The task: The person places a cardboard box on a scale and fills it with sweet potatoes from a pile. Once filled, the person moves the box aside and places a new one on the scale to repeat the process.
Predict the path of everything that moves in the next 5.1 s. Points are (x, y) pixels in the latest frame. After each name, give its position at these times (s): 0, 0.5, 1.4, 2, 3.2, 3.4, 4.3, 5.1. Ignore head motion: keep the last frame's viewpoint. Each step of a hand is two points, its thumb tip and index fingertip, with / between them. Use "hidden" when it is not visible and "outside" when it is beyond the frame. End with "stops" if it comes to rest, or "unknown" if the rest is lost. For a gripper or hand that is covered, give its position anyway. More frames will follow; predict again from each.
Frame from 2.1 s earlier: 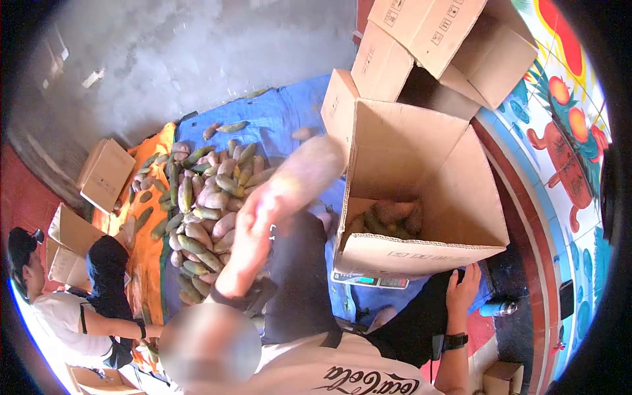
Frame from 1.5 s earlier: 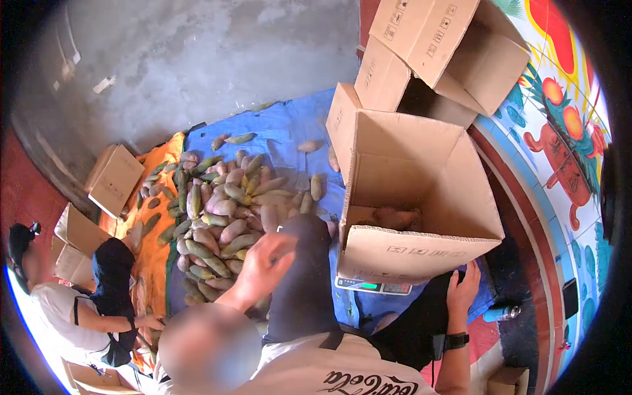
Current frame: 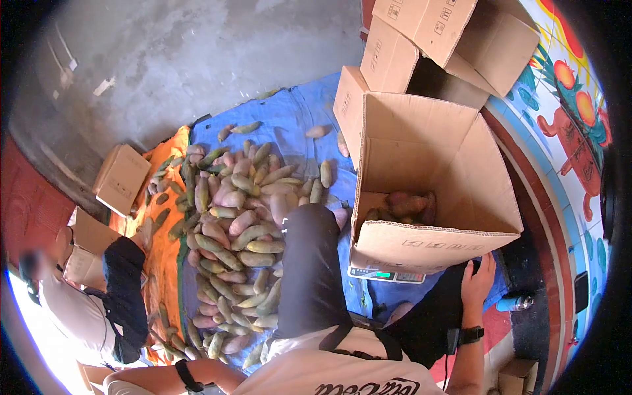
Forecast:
thick green sweet potato: hidden hidden (291, 275) (291, 275) (276, 280) (271, 272) (388, 160) hidden

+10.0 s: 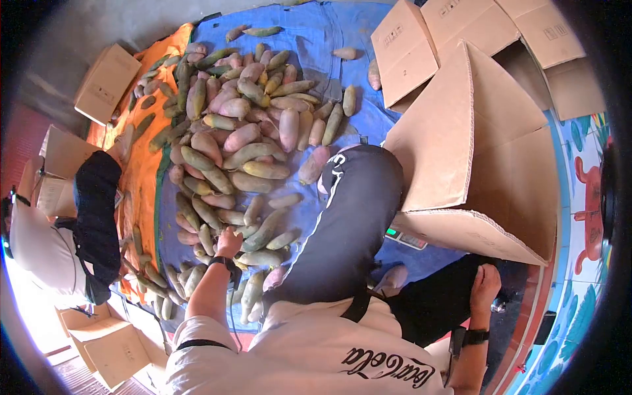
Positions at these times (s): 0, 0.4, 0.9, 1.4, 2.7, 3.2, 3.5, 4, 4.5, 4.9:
small olive-brown sweet potato: (254, 210) (252, 208) (254, 205) (278, 171) hidden hidden hidden hidden hidden hidden
left hand: (242, 235)/(232, 228) (256, 231)/(252, 217) (259, 219)/(259, 215) (270, 182)/(266, 173) (388, 198)/(403, 156) (365, 200)/(390, 160) (362, 197)/(388, 158) (302, 165)/(294, 133) (238, 219)/(233, 211) (242, 242)/(235, 235)

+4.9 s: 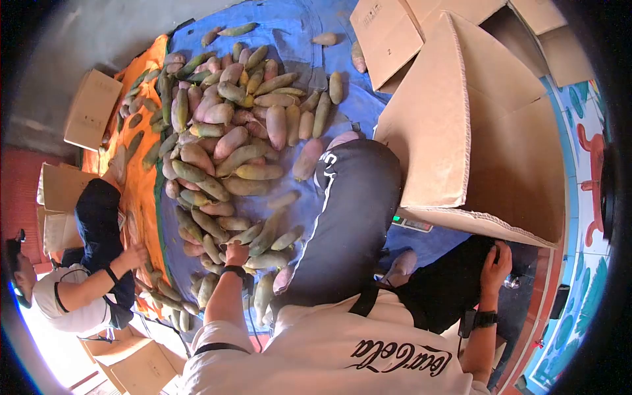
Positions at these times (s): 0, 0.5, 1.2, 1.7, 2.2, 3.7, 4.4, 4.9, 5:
greenish-brown sweet potato: (234, 223) (234, 223) (227, 208) (223, 207) (272, 191) hidden hidden hidden hidden
left hand: (247, 247)/(239, 240) (250, 235)/(245, 222) (243, 238)/(244, 224) (234, 218)/(224, 215) (244, 178)/(230, 172) (237, 176)/(231, 169) (237, 189)/(230, 174) (244, 186)/(239, 182) (246, 187)/(243, 191)

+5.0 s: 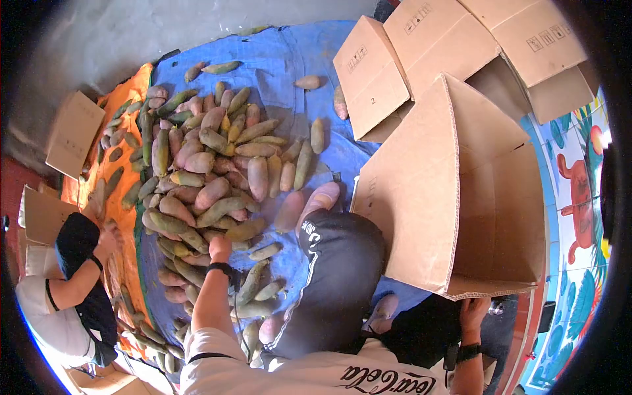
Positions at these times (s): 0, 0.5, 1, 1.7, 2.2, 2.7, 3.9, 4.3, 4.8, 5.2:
yellow-tipped sweet potato: (244, 231) (252, 251) (268, 229) (463, 267) hidden hidden hidden hidden hidden hidden
long curved green sweet potato: (223, 207) (223, 207) (223, 207) (223, 207) (223, 207) (223, 207) (223, 207) (223, 207) (223, 207) (219, 224)
left hand: (228, 238)/(225, 241) (250, 258)/(247, 259) (247, 238)/(251, 263) (483, 275)/(470, 279) (482, 267)/(479, 261) (307, 224)/(302, 214) (249, 264)/(248, 260) (253, 255)/(246, 249) (242, 214)/(241, 196) (242, 220)/(243, 215)
right hand: (470, 293)/(475, 289) (475, 290)/(475, 288) (474, 292)/(476, 291) (476, 295)/(478, 294) (474, 293)/(476, 293) (474, 292)/(476, 292) (472, 290)/(473, 287) (472, 287)/(473, 285) (467, 297)/(476, 290) (453, 307)/(472, 289)

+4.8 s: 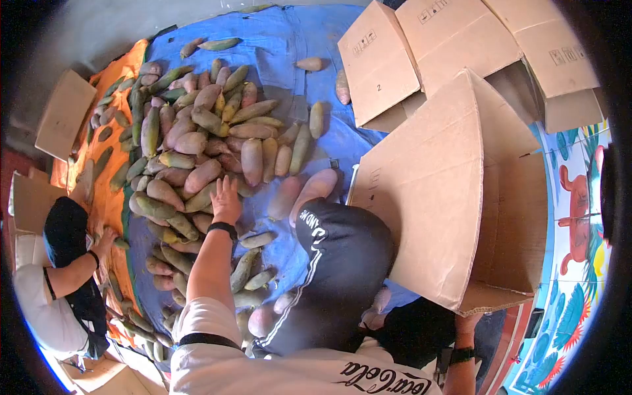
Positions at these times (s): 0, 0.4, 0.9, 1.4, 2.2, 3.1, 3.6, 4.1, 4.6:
long curved green sweet potato: (204, 197) (210, 209) (219, 239) (232, 259) (537, 311) hidden hidden hidden hidden
left hand: (234, 199)/(234, 180) (233, 206)/(235, 199) (243, 251)/(247, 245) (232, 253)/(217, 239) (485, 287)/(476, 239) (351, 257)/(346, 229) (243, 238)/(239, 233) (227, 254)/(225, 252) (226, 264)/(224, 263)
right hand: (462, 298)/(471, 292) (446, 307)/(467, 290) (464, 295)/(470, 289) (469, 294)/(471, 294) (473, 299)/(474, 299) (473, 300)/(475, 301) (471, 297)/(472, 298) stops

